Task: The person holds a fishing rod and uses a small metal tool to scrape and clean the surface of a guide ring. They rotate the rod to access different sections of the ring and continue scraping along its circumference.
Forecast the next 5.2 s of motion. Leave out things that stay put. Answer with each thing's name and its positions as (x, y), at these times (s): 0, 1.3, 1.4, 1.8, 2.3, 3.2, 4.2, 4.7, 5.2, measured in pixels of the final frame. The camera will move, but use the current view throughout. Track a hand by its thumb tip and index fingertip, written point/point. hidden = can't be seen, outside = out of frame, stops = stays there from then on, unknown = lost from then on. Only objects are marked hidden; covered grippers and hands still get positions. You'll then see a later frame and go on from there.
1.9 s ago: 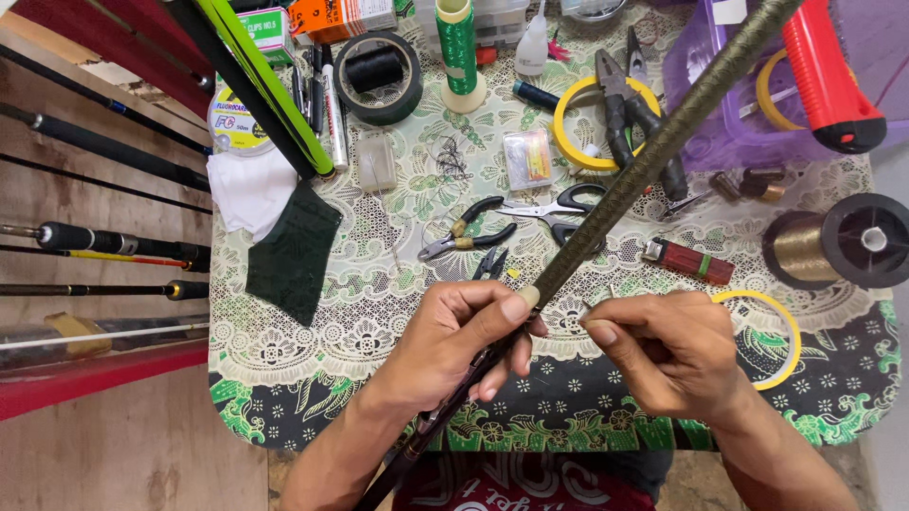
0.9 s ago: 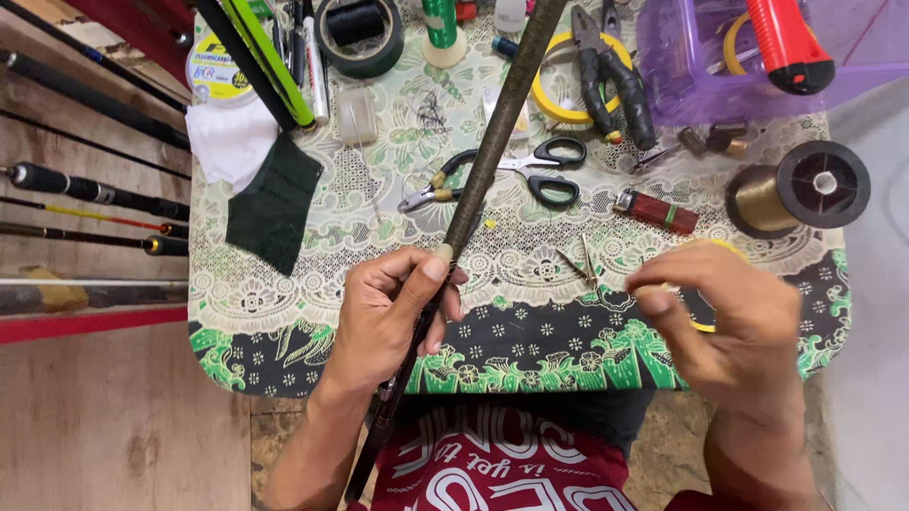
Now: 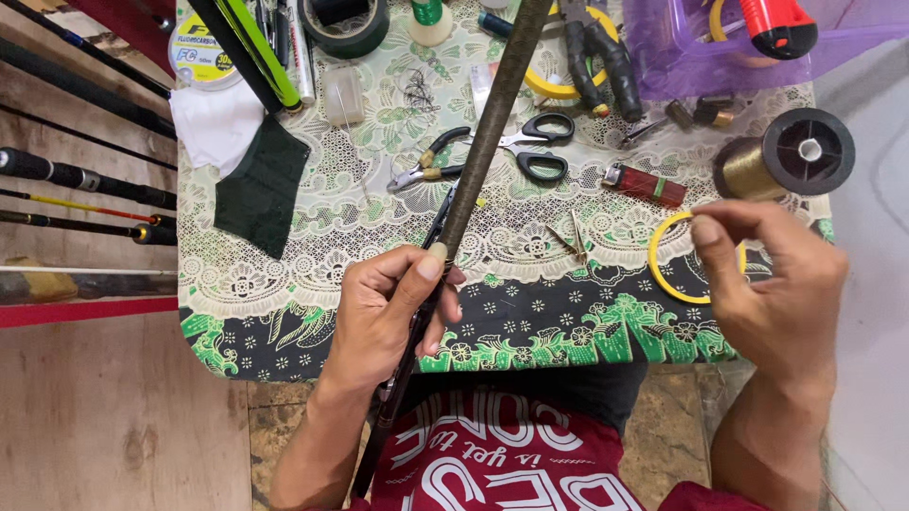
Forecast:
dark fishing rod with olive thread-wrapped grip: (453, 233) (478, 243) (480, 244) (482, 242) (486, 241) (479, 238) (488, 236) (507, 241) (509, 241)
left hand: (438, 259)/(460, 285) (457, 275)/(479, 298) (459, 274)/(483, 301) (463, 271)/(484, 298) (467, 273)/(485, 300) (456, 275)/(474, 295) (466, 265)/(481, 291) (474, 265)/(487, 305) (509, 318)/(502, 289)
right hand: (701, 220)/(701, 215) (509, 316)/(530, 276) (516, 320)/(511, 253) (569, 317)/(565, 325) (564, 347)/(561, 347) (539, 279)/(496, 205) (526, 267)/(525, 237) (548, 282)/(556, 222) (552, 280)/(561, 221)

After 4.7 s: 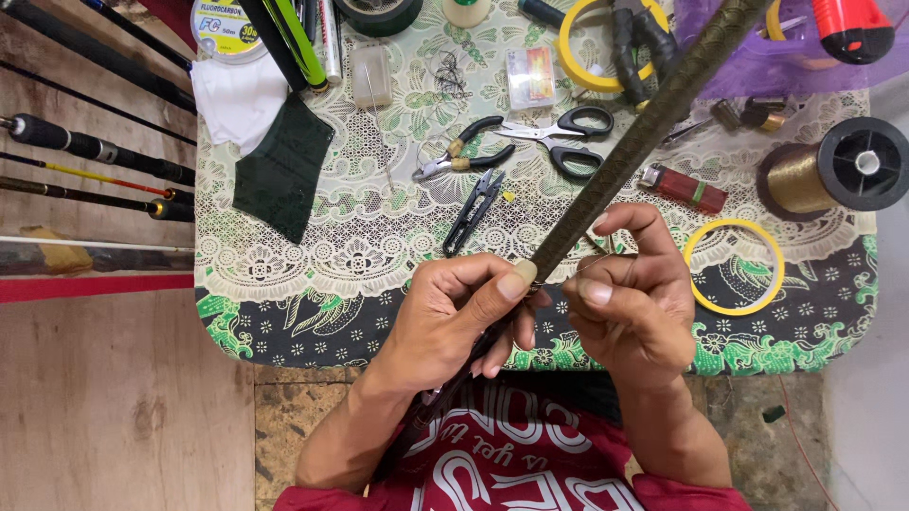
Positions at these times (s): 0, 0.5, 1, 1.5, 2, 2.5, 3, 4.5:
dark fishing rod with olive thread-wrapped grip: (558, 246) (558, 246) (556, 234) (563, 229) (565, 229) (567, 220) (569, 221) (575, 224)
left hand: (521, 269)/(531, 312) (555, 328)/(546, 295) (541, 302)/(519, 276) (542, 287)/(541, 274) (549, 292)/(538, 268) (555, 285)/(553, 259) (555, 278)/(546, 256) (565, 260)/(564, 282)
right hand: (592, 290)/(605, 226) (597, 288)/(610, 225) (607, 279)/(621, 216) (623, 281)/(636, 204) (617, 276)/(631, 198) (618, 272)/(632, 197) (618, 271)/(629, 196) (611, 265)/(623, 200)

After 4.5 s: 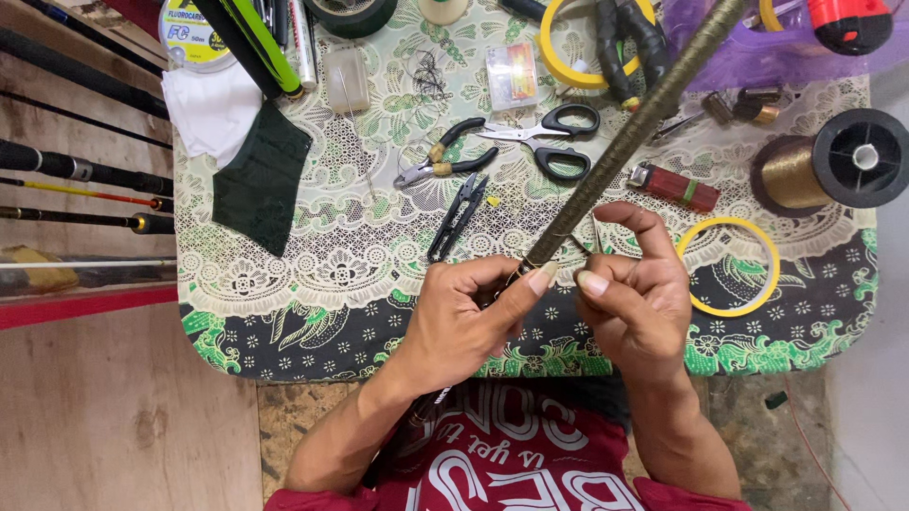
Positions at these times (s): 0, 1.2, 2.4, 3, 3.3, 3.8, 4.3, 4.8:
dark fishing rod with olive thread-wrapped grip: (551, 240) (516, 261) (547, 261) (545, 261) (545, 262) (547, 260) (543, 260) (551, 262)
small metal nail clipper: (589, 243) (627, 300) (574, 318) (570, 319) (570, 322) (570, 320) (575, 328) (579, 323)
left hand: (541, 279)/(542, 300) (511, 300)/(501, 316) (529, 294)/(514, 281) (529, 293)/(512, 279) (532, 298)/(513, 279) (531, 295)/(514, 274) (535, 293)/(512, 281) (540, 297)/(518, 282)
right hand: (592, 280)/(604, 210) (639, 316)/(628, 311) (558, 354)/(628, 340) (548, 353)/(619, 342) (549, 357)/(624, 350) (548, 349)/(619, 342) (553, 357)/(622, 348) (560, 349)/(621, 354)

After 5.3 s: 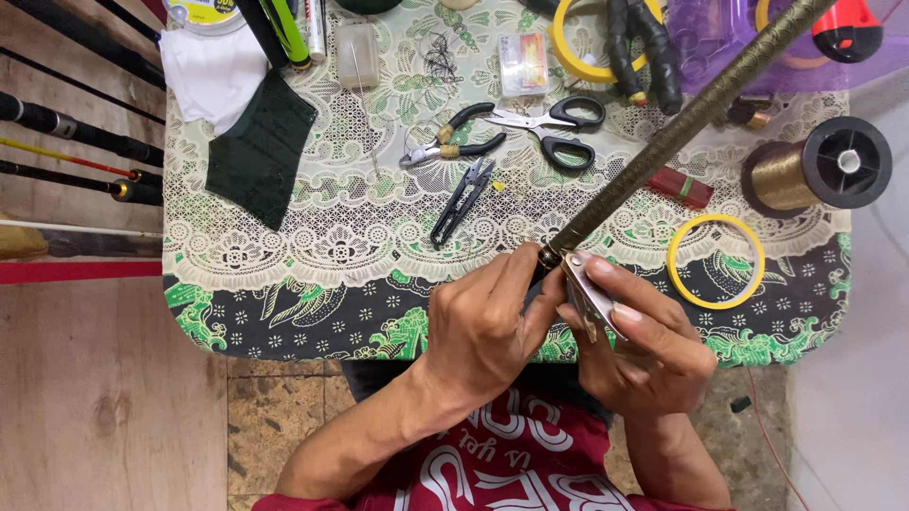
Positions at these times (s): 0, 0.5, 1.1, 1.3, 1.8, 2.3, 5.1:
dark fishing rod with olive thread-wrapped grip: (572, 234) (572, 233) (573, 234) (573, 233) (572, 234) (529, 231) (523, 161)
small metal nail clipper: (591, 295) (620, 298) (602, 286) (602, 286) (602, 289) (697, 265) (633, 228)
left hand: (559, 270)/(538, 249) (565, 264)/(540, 255) (557, 266)/(543, 257) (554, 265)/(541, 253) (555, 264)/(540, 251) (524, 271)/(518, 259) (522, 207)/(505, 243)
right hand: (569, 316)/(625, 321) (592, 324)/(680, 316) (578, 316)/(651, 294) (580, 317)/(646, 293) (587, 317)/(642, 298) (680, 285)/(752, 273) (788, 267)/(774, 225)

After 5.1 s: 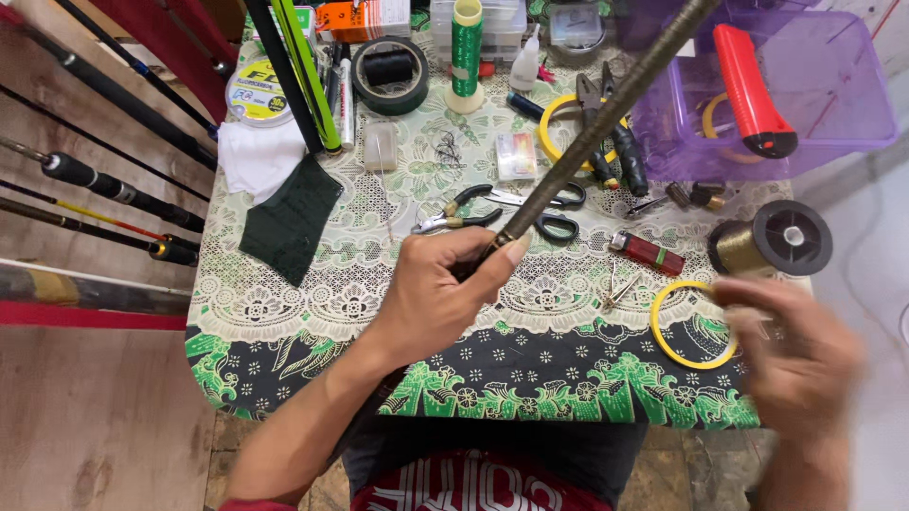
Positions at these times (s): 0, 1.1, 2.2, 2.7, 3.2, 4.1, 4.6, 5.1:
dark fishing rod with olive thread-wrapped grip: (520, 223) (507, 190) (487, 213) (488, 208) (501, 209) stops
left hand: (519, 256)/(506, 287) (505, 219)/(487, 259) (500, 254)/(473, 230) (490, 258)/(463, 242) (477, 243)/(501, 250) (491, 261)/(482, 246) (481, 246)/(511, 252) (499, 265)/(481, 246)
right hand: (744, 317)/(730, 284) (472, 387)/(420, 396) (556, 263)/(556, 271) (570, 268)/(572, 278) (571, 265)/(573, 275) (567, 271)/(570, 280) stops

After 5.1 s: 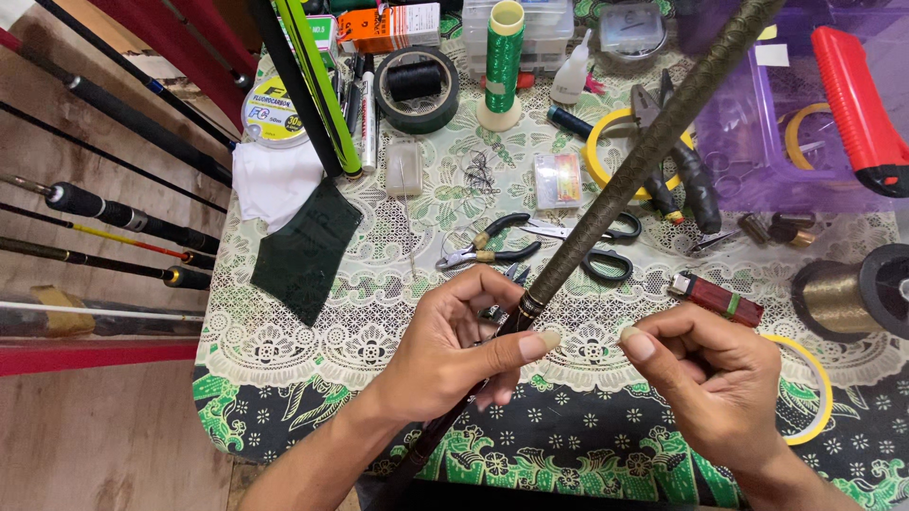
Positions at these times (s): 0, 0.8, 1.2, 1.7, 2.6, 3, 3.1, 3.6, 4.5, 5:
dark fishing rod with olive thread-wrapped grip: (552, 277) (564, 281) (570, 284) (586, 289) (586, 293) (581, 293) (575, 291) (565, 283) (588, 303) (586, 298)
left hand: (545, 345)/(522, 314) (549, 350)/(544, 312) (549, 348)/(539, 324) (543, 339)/(564, 343) (557, 359)/(542, 329) (549, 351)/(538, 335) (546, 349)/(537, 336) (524, 331)/(557, 343) (555, 356)/(548, 341) (557, 357)/(546, 331)
right hand: (630, 341)/(632, 354) (625, 348)/(627, 359) (626, 348)/(627, 362) (623, 349)/(628, 364) (619, 351)/(624, 366) (613, 347)/(619, 362) (613, 348)/(618, 361) (624, 346)/(631, 356) (628, 359)/(629, 371) (634, 377)/(636, 388)

